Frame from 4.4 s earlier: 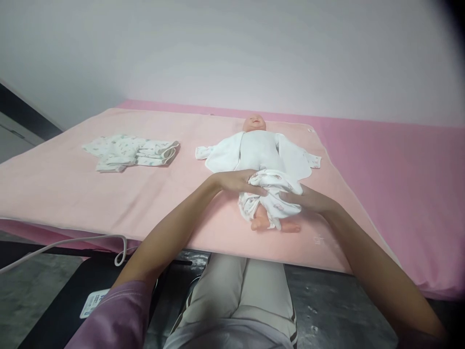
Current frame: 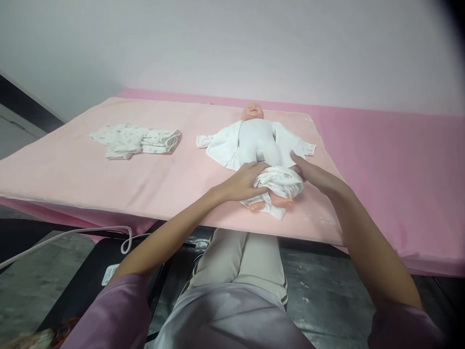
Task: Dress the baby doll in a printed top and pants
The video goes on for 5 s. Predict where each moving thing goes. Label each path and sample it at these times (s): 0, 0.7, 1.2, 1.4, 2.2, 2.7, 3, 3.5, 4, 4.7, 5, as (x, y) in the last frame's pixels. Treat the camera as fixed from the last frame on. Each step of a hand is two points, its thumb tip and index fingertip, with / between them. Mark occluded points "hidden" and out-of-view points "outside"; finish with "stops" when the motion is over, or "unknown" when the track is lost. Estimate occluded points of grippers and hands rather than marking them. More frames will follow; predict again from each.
white printed baby pants: (276, 186) (263, 188) (264, 188) (265, 188) (254, 170) (252, 171) (254, 171) (252, 167) (253, 168) (257, 167) (253, 166)
left hand: (270, 190)/(272, 175) (255, 167)/(252, 178) (253, 167)/(246, 174) (248, 167)/(239, 176) (236, 145)/(231, 151) (251, 144)/(240, 144) (240, 132)/(235, 143) (251, 125)/(241, 132) (239, 125)/(242, 139) (242, 125)/(241, 138) (239, 121)/(240, 133)

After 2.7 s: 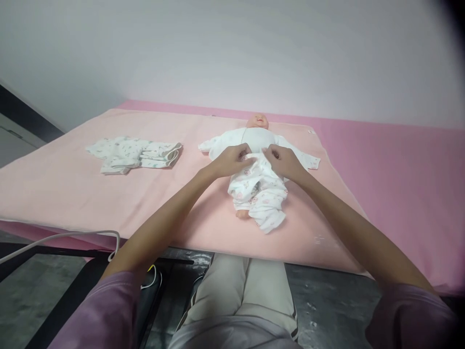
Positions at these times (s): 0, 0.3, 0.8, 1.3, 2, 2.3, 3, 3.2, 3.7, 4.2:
white printed baby pants: (259, 187) (259, 186) (257, 182) (259, 183) (262, 180) (258, 180) (257, 177) (256, 169) (256, 176) (257, 179)
left hand: (258, 159)/(246, 160) (245, 146)/(239, 157) (258, 140)/(247, 146) (244, 139)/(247, 152) (247, 139)/(245, 151) (244, 134)/(244, 145) (245, 135)/(240, 137) (231, 173)/(229, 170) (227, 213)/(225, 209) (260, 237)/(254, 223)
right hand: (262, 150)/(276, 161) (270, 154)/(278, 165) (260, 143)/(263, 145) (273, 143)/(274, 154) (271, 139)/(273, 152) (274, 136)/(274, 147) (270, 136)/(275, 136) (251, 201)/(250, 195) (252, 216)/(253, 217) (284, 228)/(287, 211)

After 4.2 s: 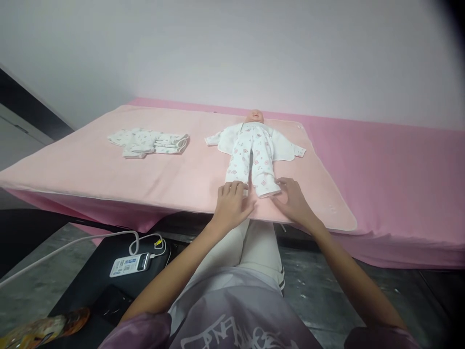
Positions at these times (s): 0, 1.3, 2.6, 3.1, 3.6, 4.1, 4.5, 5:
white printed baby pants: (251, 160) (251, 169) (251, 169) stops
left hand: (253, 201)/(249, 191) (236, 157)/(234, 159) (235, 165)/(234, 161) (244, 156)/(239, 159) unknown
right hand: (272, 195)/(274, 183) (268, 162)/(269, 165) (265, 169)/(272, 168) unknown

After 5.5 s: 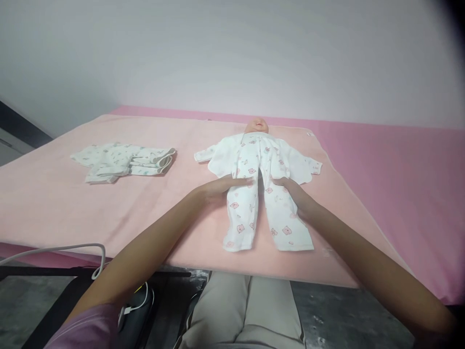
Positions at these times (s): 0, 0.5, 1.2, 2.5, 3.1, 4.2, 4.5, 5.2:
white printed baby pants: (262, 192) (260, 192) (262, 193) (259, 209) stops
left hand: (257, 184)/(260, 180) (257, 181)/(261, 180) (258, 182)/(261, 180) (256, 164)/(255, 160) (230, 179)/(230, 173) (259, 131)/(259, 130) (263, 144)/(265, 136) (273, 191)/(269, 185)
right hand: (271, 181)/(268, 184) (264, 189)/(277, 170) (266, 186)/(266, 184) (269, 160)/(267, 158) (286, 180)/(291, 185) (270, 137)/(275, 143) (267, 134)/(264, 137) (275, 178)/(278, 176)

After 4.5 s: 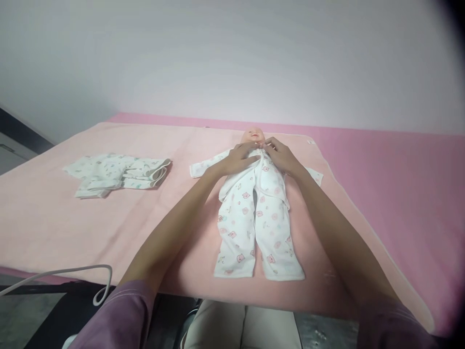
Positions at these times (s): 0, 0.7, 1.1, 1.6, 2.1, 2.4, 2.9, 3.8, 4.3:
left hand: (261, 158)/(264, 148) (270, 214)/(266, 206) (224, 206)/(224, 193) (232, 204)/(223, 209) (225, 258)/(218, 251) (231, 273)/(223, 257) (224, 281)/(219, 266) (269, 304)/(259, 287) (268, 294)/(272, 284)
right hand: (265, 146)/(262, 149) (273, 196)/(277, 193) (283, 204)/(281, 200) (288, 208)/(303, 217) (296, 270)/(304, 264) (290, 273)/(296, 265) (258, 304)/(266, 284) (304, 285)/(309, 271) (310, 298)/(310, 280)

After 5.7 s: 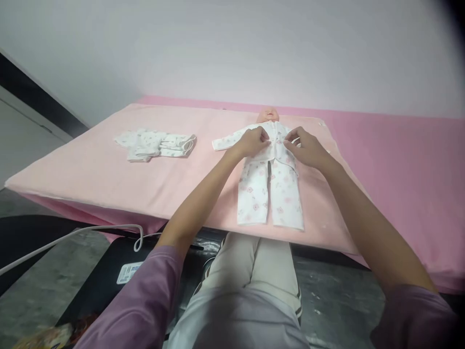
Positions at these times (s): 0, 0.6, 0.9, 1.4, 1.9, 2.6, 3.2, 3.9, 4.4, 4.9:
left hand: (268, 142)/(267, 140) (272, 141)/(268, 144) (270, 142)/(269, 145) (271, 142)/(271, 145) (278, 140)/(266, 143) (274, 141)/(269, 141) (276, 129)/(262, 130) (275, 129)/(264, 131) (274, 127)/(261, 130) (274, 128)/(260, 130)
right hand: (284, 144)/(288, 142) (275, 140)/(277, 142) (274, 139)/(277, 139) (270, 142)/(278, 139) (269, 143)/(280, 139) (274, 129)/(280, 134) (276, 127)/(281, 132) (275, 130)/(279, 128) (275, 130)/(278, 128) (276, 129)/(281, 123)

